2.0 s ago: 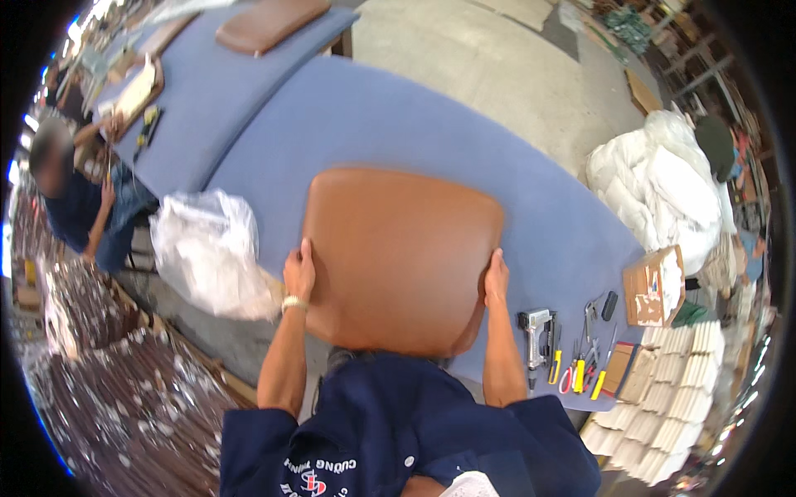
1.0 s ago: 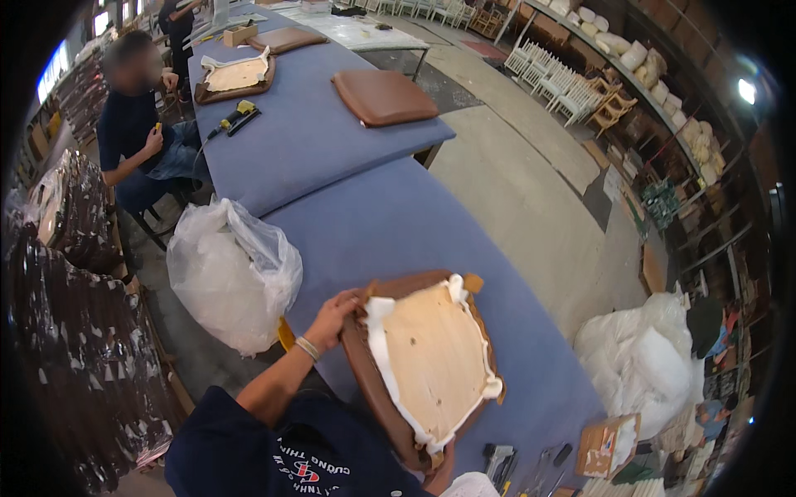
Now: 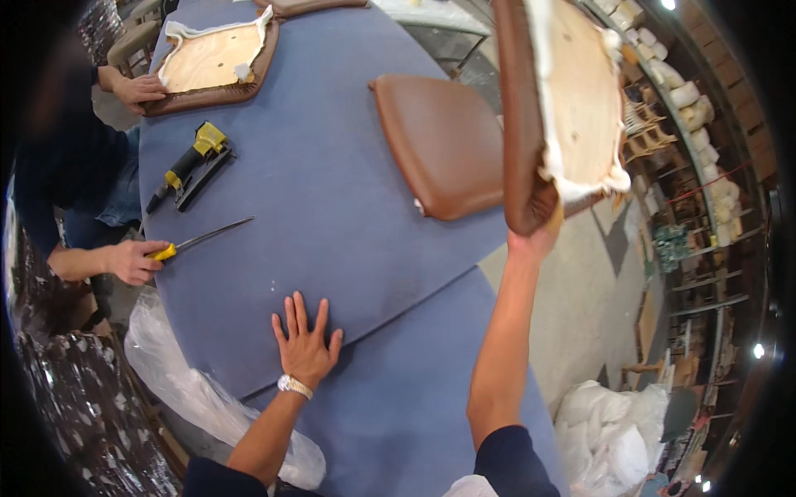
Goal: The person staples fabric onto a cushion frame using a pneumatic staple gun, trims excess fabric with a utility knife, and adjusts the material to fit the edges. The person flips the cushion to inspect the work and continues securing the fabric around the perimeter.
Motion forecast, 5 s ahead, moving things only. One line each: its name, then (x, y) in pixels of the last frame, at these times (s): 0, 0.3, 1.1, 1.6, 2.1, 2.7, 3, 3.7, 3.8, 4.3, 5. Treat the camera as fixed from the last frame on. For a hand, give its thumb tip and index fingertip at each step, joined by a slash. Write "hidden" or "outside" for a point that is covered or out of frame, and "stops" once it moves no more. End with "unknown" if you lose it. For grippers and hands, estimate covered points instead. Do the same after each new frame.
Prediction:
brown seat cushion with trimmed corners: (566, 106) (470, 129) (473, 137) (481, 133) stops
left hand: (338, 332)/(321, 302) (335, 340)/(319, 307) (324, 339)/(309, 308) (317, 323)/(305, 291) (339, 331)/(335, 305) unknown
right hand: (562, 189)/(549, 166) (492, 176)/(493, 193) (486, 187)/(491, 197) (450, 303)/(443, 297) outside (369, 478)/(369, 473) outside/(309, 491) unknown

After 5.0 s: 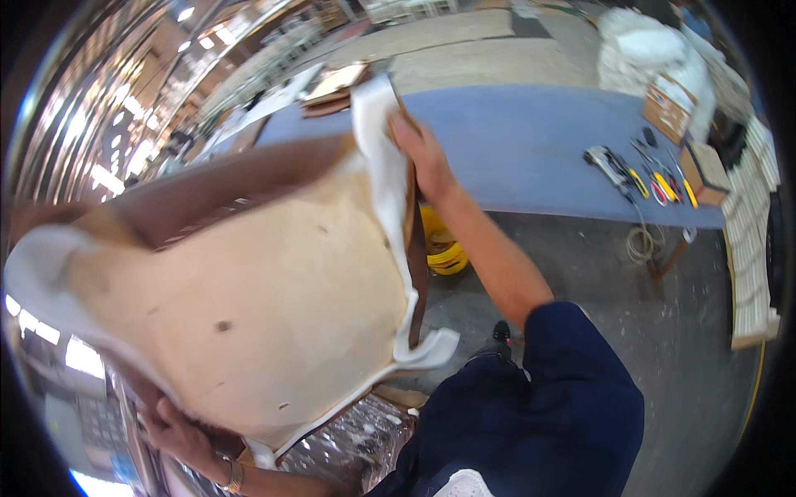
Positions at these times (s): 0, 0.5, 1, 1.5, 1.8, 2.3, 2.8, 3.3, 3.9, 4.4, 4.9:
brown seat cushion with loose corner flaps: (249, 298) (491, 159) (513, 151) (498, 151) (474, 133) (472, 175) (488, 153) (499, 148) (497, 171) (482, 186) (483, 188)
silver pneumatic staple gun: (609, 168) (609, 168) (609, 168) (609, 168) (609, 168) (609, 168) (609, 168) (609, 168) (609, 168) (612, 163) (583, 199)
left hand: (158, 395)/(144, 395) (497, 77)/(480, 63) (503, 224)/(498, 213) (446, 187)/(452, 199) (456, 174)/(446, 157) (533, 203)/(538, 185) (515, 161)/(500, 171) (542, 195)/(520, 161) (538, 201)/(534, 194) (530, 198)/(523, 197) (527, 194)/(520, 191)
right hand: (389, 121)/(369, 118) (563, 250)/(557, 247) (565, 206)/(562, 212) (516, 234)/(513, 234) (550, 204)/(565, 198) (549, 188)/(547, 172) (529, 195)/(506, 162) (518, 157)/(511, 156) (528, 189)/(528, 188) (612, 166)/(612, 149) (582, 216)/(583, 205)

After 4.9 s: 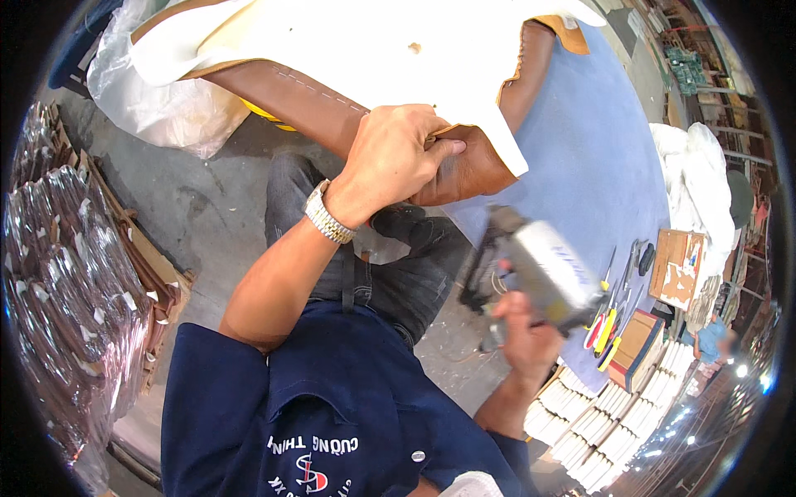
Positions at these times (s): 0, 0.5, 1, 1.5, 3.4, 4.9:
brown seat cushion with loose corner flaps: (392, 52) (386, 61) (432, 43) (422, 29) (401, 18) (402, 22)
silver pneumatic staple gun: (537, 273) (478, 244) (580, 255) (574, 226) (580, 255) (587, 244)
left hand: (458, 147)/(451, 125) (455, 147)/(450, 132) (409, 115)/(474, 63) (411, 167)/(383, 93) (336, 56)/(282, 25) (438, 129)/(410, 134)
right hand: (505, 294)/(524, 275) (441, 273)/(452, 246) (563, 253)/(587, 236) (552, 222)/(582, 207) (393, 150)/(438, 149) (572, 249)/(594, 227)

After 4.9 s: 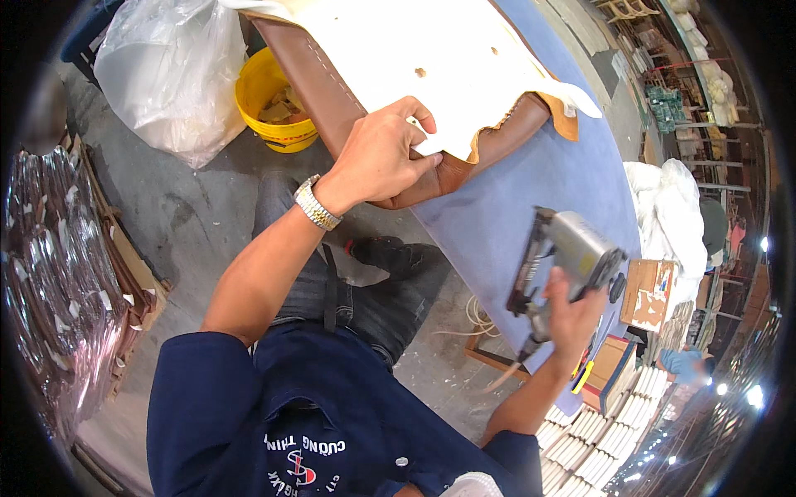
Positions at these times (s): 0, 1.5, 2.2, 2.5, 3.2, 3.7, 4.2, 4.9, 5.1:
brown seat cushion with loose corner flaps: (417, 62) (432, 77) (427, 64) (416, 68) (389, 67) (393, 68) (391, 74) (384, 75) (389, 70)
silver pneumatic staple gun: (562, 267) (553, 261) (554, 255) (568, 257) (478, 202) (475, 210) (469, 234) (452, 206) (461, 245)
left hand: (436, 162)/(411, 164) (433, 155)/(399, 140) (399, 153)/(362, 137) (421, 151)/(398, 143) (427, 143)/(407, 142) (431, 136)/(404, 133) (420, 152)/(399, 145) (425, 142)/(402, 137) (413, 160)/(388, 141)
right hand: (548, 274)/(568, 255) (526, 257)/(554, 237) (528, 256)/(557, 239) (551, 264)/(568, 248) (460, 222)/(467, 203) (452, 224)/(457, 215) (446, 250)/(449, 231) (438, 229)/(445, 207) (444, 256)/(453, 231)

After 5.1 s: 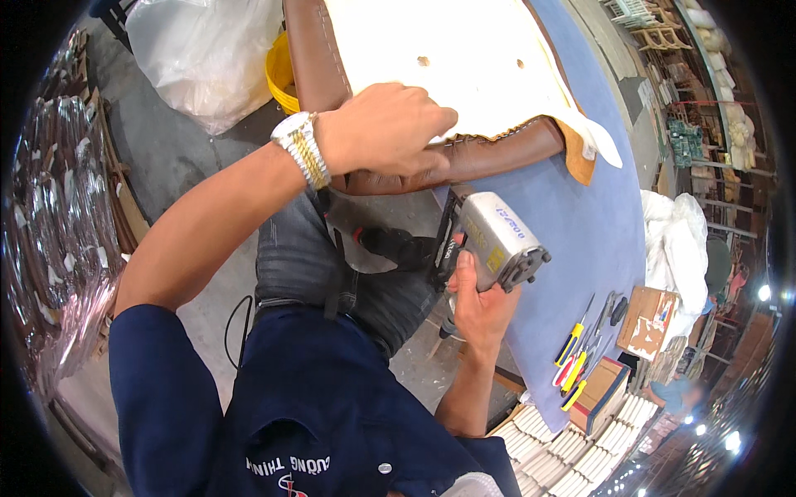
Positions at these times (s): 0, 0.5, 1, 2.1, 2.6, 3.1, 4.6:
brown seat cushion with loose corner flaps: (433, 60) (425, 65) (429, 61) (421, 64) (429, 62) (422, 69) (543, 140)
silver pneumatic staple gun: (488, 245) (483, 221) (489, 216) (485, 224) (476, 249) (480, 228) (559, 295)
left hand: (446, 153)/(422, 131) (449, 146)/(430, 140) (456, 138)/(432, 125) (434, 148)/(421, 141) (427, 155)/(424, 134) (417, 148)/(419, 141) (508, 207)/(513, 184)
right hand: (464, 255)/(476, 231) (458, 238)/(474, 210) (463, 232)/(469, 212) (463, 245)/(477, 213) (453, 263)/(471, 230) (443, 250)/(457, 225) (543, 292)/(570, 288)

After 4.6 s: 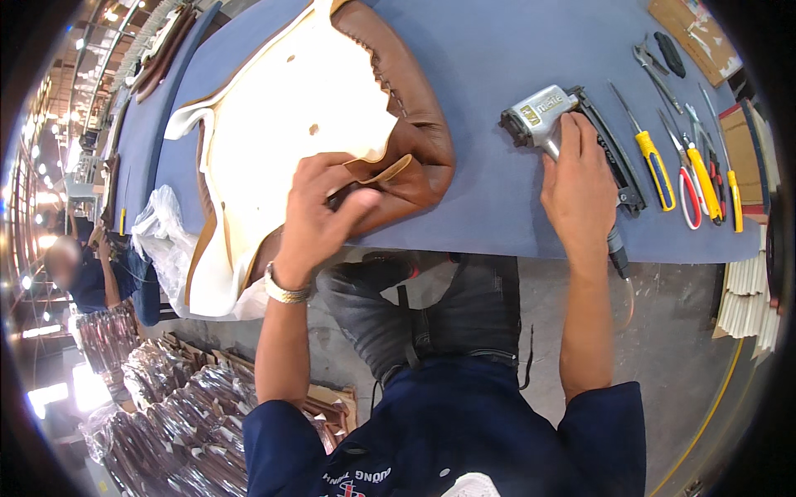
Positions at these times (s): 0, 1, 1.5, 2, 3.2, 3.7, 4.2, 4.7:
brown seat cushion with loose corner flaps: (305, 130) (297, 148) (304, 138) (305, 155) (318, 171) (306, 172) (308, 175) (290, 192)
silver pneumatic staple gun: (570, 139) (565, 121) (563, 125) (587, 114) (443, 250) (500, 282) (474, 251) (490, 300)
left hand: (368, 189)/(355, 167) (413, 195)/(392, 177) (393, 187)/(380, 191) (398, 213)/(387, 200) (408, 187)/(418, 180) (403, 192)/(387, 188) (400, 192)/(378, 194) (363, 223)/(347, 221)
right hand: (553, 159)/(568, 120) (571, 149)/(575, 107) (563, 160)/(572, 115) (592, 132)/(602, 108) (423, 274)/(439, 237) (480, 308)/(495, 256) (453, 289)/(468, 235) (472, 326)/(471, 291)

